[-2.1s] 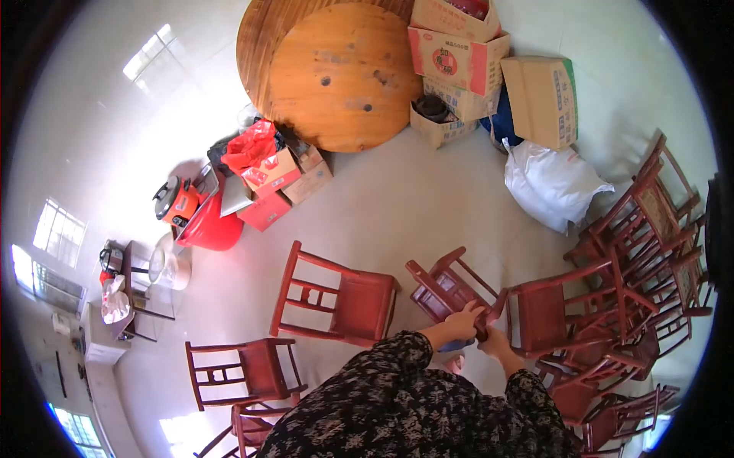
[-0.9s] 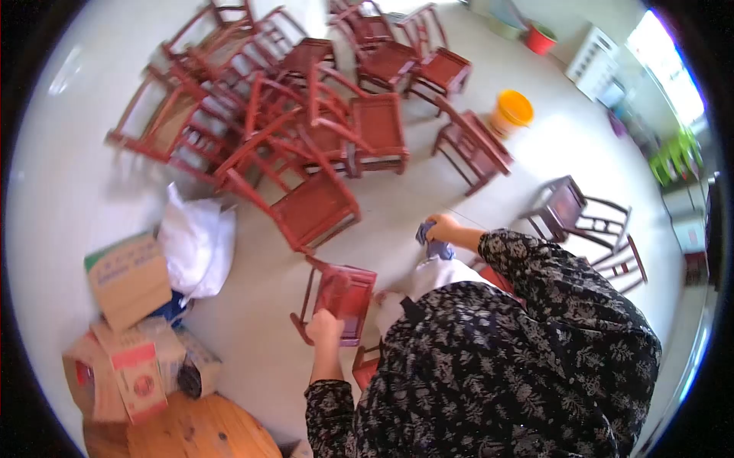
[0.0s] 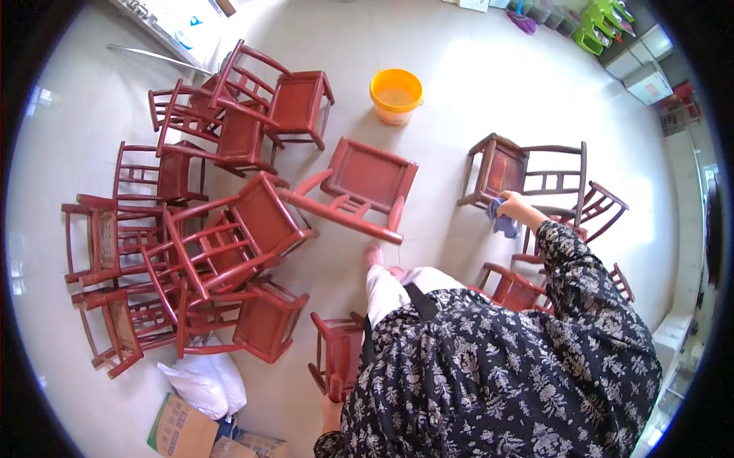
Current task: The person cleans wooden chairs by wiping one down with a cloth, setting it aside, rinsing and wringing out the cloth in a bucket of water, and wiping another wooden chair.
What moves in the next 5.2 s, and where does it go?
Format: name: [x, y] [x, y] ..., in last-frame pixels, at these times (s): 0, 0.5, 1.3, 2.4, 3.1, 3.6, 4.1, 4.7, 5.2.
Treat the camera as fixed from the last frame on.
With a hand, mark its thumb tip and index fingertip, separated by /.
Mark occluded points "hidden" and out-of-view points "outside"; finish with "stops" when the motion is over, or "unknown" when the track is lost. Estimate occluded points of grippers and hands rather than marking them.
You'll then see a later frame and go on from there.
red wooden chair: [338, 355] [297, 354] [320, 355] [366, 349] [387, 337] [380, 352] [373, 344] stops
blue cloth: [502, 218] [484, 211] [406, 270] [414, 117] hidden hidden [465, 143] stops
yellow plastic bucket: [396, 95] [396, 95] [396, 95] [396, 95] [396, 95] [446, 157] [441, 125] [440, 143] [447, 160]
left hand: [339, 401]/[331, 390] [305, 384]/[299, 378] [315, 376]/[318, 368] [391, 309]/[381, 312] [391, 327]/[382, 337] [382, 337]/[380, 345] [440, 246]/[429, 257] [435, 179]/[434, 180] [440, 177]/[441, 177]
right hand: [500, 213]/[497, 199] [486, 219]/[484, 202] [448, 231]/[447, 213] [427, 114]/[425, 112] [425, 139]/[424, 137] [444, 150]/[436, 140] [438, 144]/[434, 141] [450, 169]/[451, 169] [448, 179]/[447, 181]

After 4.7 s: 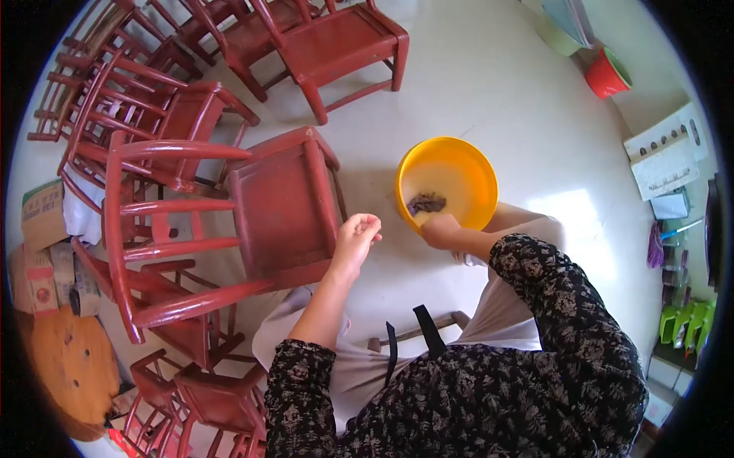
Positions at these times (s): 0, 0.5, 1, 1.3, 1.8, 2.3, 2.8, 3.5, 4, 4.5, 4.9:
blue cloth: [427, 204] [427, 204] [430, 159] [446, 147] [423, 115] [382, 110] [397, 120] [376, 137] [371, 138] [396, 160] [377, 143]
yellow plastic bucket: [446, 188] [437, 224] stops
left hand: [379, 222]/[380, 222] [392, 228]/[396, 231] [419, 230]/[424, 232] [428, 228]/[428, 231] [405, 220]/[423, 226] [410, 212]/[424, 211] [398, 213]/[399, 217] [403, 221]/[415, 229] [415, 209]/[429, 209] [402, 230]/[398, 236] [414, 221]/[415, 235]
right hand: [432, 236]/[433, 237] [417, 245]/[414, 244] [427, 232]/[427, 232] [429, 226]/[428, 224] [421, 227]/[418, 225] [412, 229]/[415, 222] [425, 210]/[430, 211] [426, 218]/[421, 219] [415, 221]/[421, 218] [429, 211]/[433, 207] [422, 210]/[423, 210]

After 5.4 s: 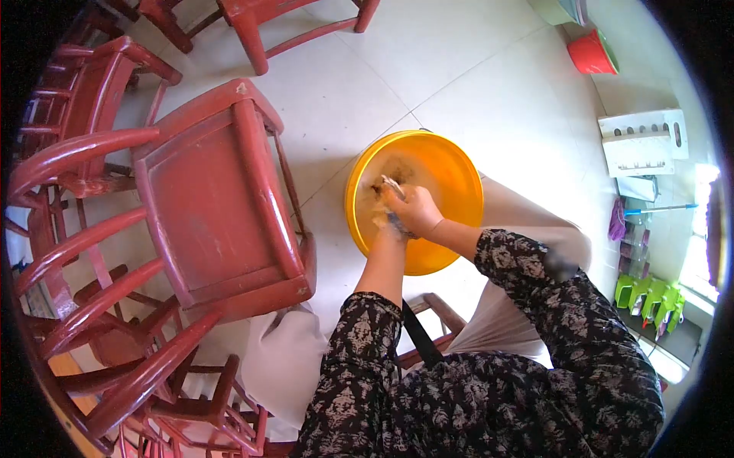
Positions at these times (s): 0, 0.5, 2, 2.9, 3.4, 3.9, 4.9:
blue cloth: [393, 206] [391, 202] [402, 195] [389, 187] [389, 195] [392, 193] [409, 207]
left hand: [382, 188]/[397, 185] [365, 197]/[361, 198] [370, 194]/[370, 190] [377, 194]/[358, 197] [374, 195]/[392, 196] [388, 189]/[400, 181] [388, 184]/[401, 180]
right hand: [388, 193]/[392, 202] [405, 171]/[405, 170] [419, 191]/[422, 183] [398, 183]/[399, 166] [396, 199]/[391, 191] [390, 198]/[388, 189] [405, 226]/[401, 213]

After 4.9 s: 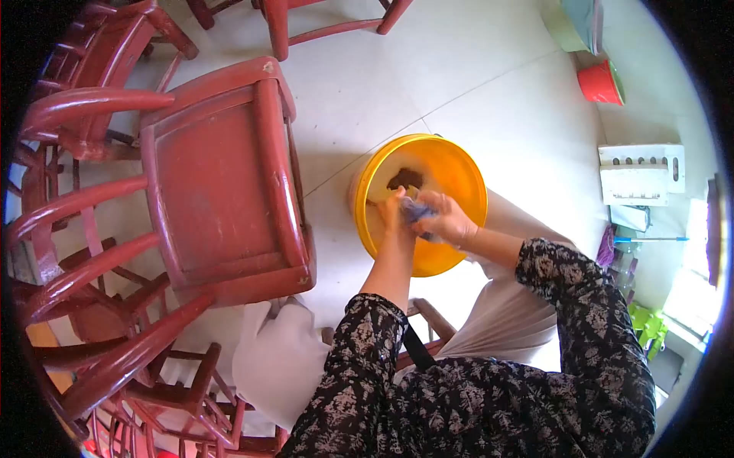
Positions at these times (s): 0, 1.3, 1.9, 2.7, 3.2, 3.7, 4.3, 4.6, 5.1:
blue cloth: [415, 210] [405, 198] [410, 205] [397, 187] [405, 213] [410, 192] [398, 193] [418, 219] [413, 204]
left hand: [395, 185]/[407, 183] [379, 186]/[394, 187] [394, 183]/[408, 177] [389, 189]/[378, 198] [382, 184]/[411, 182] [388, 183]/[389, 181] [383, 188]/[394, 192] [397, 181]/[407, 187] [389, 182]/[402, 176]
right hand: [413, 226]/[409, 214] [411, 209]/[402, 192] [398, 188]/[401, 190] [405, 185]/[399, 178] [397, 217]/[399, 210] [406, 166]/[412, 170] [411, 195]/[407, 187] [427, 237]/[416, 229] [401, 187]/[401, 184]

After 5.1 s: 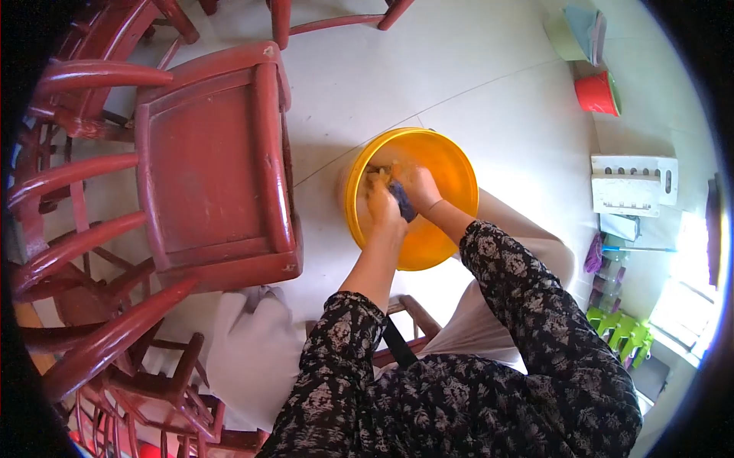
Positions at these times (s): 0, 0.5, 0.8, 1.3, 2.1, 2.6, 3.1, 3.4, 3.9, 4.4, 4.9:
blue cloth: [401, 199] [391, 201] [387, 187] [424, 203] [458, 203] [429, 193] [410, 187] [423, 172] [435, 219] [414, 201] [435, 181]
left hand: [378, 176]/[392, 171] [368, 198]/[365, 200] [379, 187]/[387, 192] [410, 177]/[426, 188] [470, 205]/[467, 205] [446, 205]/[434, 198] [430, 193]/[418, 191] [430, 198]/[426, 190] [450, 239]/[445, 232] [419, 211]/[409, 197] [433, 190]/[429, 163]
right hand: [390, 181]/[390, 179] [393, 202]/[396, 202] [397, 192]/[393, 183] [434, 196]/[424, 192] [456, 181]/[430, 164] [426, 175]/[416, 177] [407, 164]/[402, 171] [433, 153]/[416, 149] [437, 217]/[430, 201] [422, 210]/[417, 202] [444, 199]/[441, 192]

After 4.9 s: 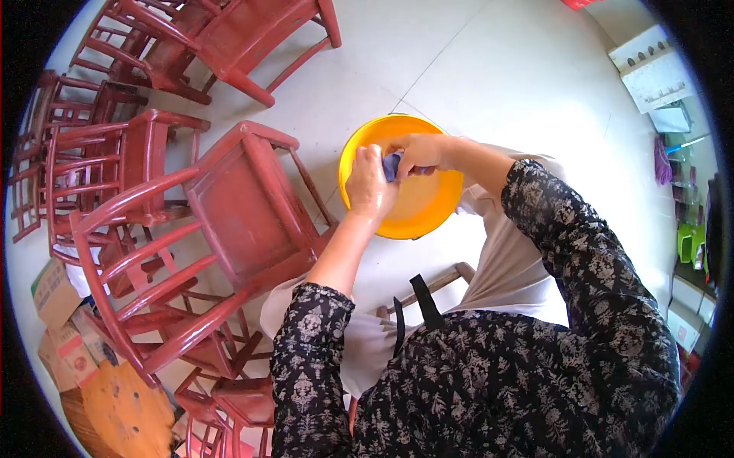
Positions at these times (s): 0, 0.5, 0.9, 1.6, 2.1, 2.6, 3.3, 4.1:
blue cloth: [392, 167] [382, 160] [350, 163] [363, 148] [355, 176] [364, 204] [436, 81] [427, 104]
yellow plastic bucket: [400, 177] [400, 177] [400, 177] [400, 177] [400, 177] [400, 177] [399, 165] [416, 99]
left hand: [401, 174]/[380, 154] [358, 151]/[370, 151] [314, 153]/[332, 141] [311, 156]/[325, 143] [373, 211]/[375, 177] [352, 206]/[390, 204] [385, 216]/[365, 201] [395, 143]/[373, 140]
right hand: [404, 181]/[402, 175] [387, 142]/[383, 142] [392, 193]/[397, 193] [394, 102]/[387, 109] [367, 157]/[351, 161] [388, 168]/[369, 164] [406, 101]/[392, 88] [413, 124]/[403, 113]

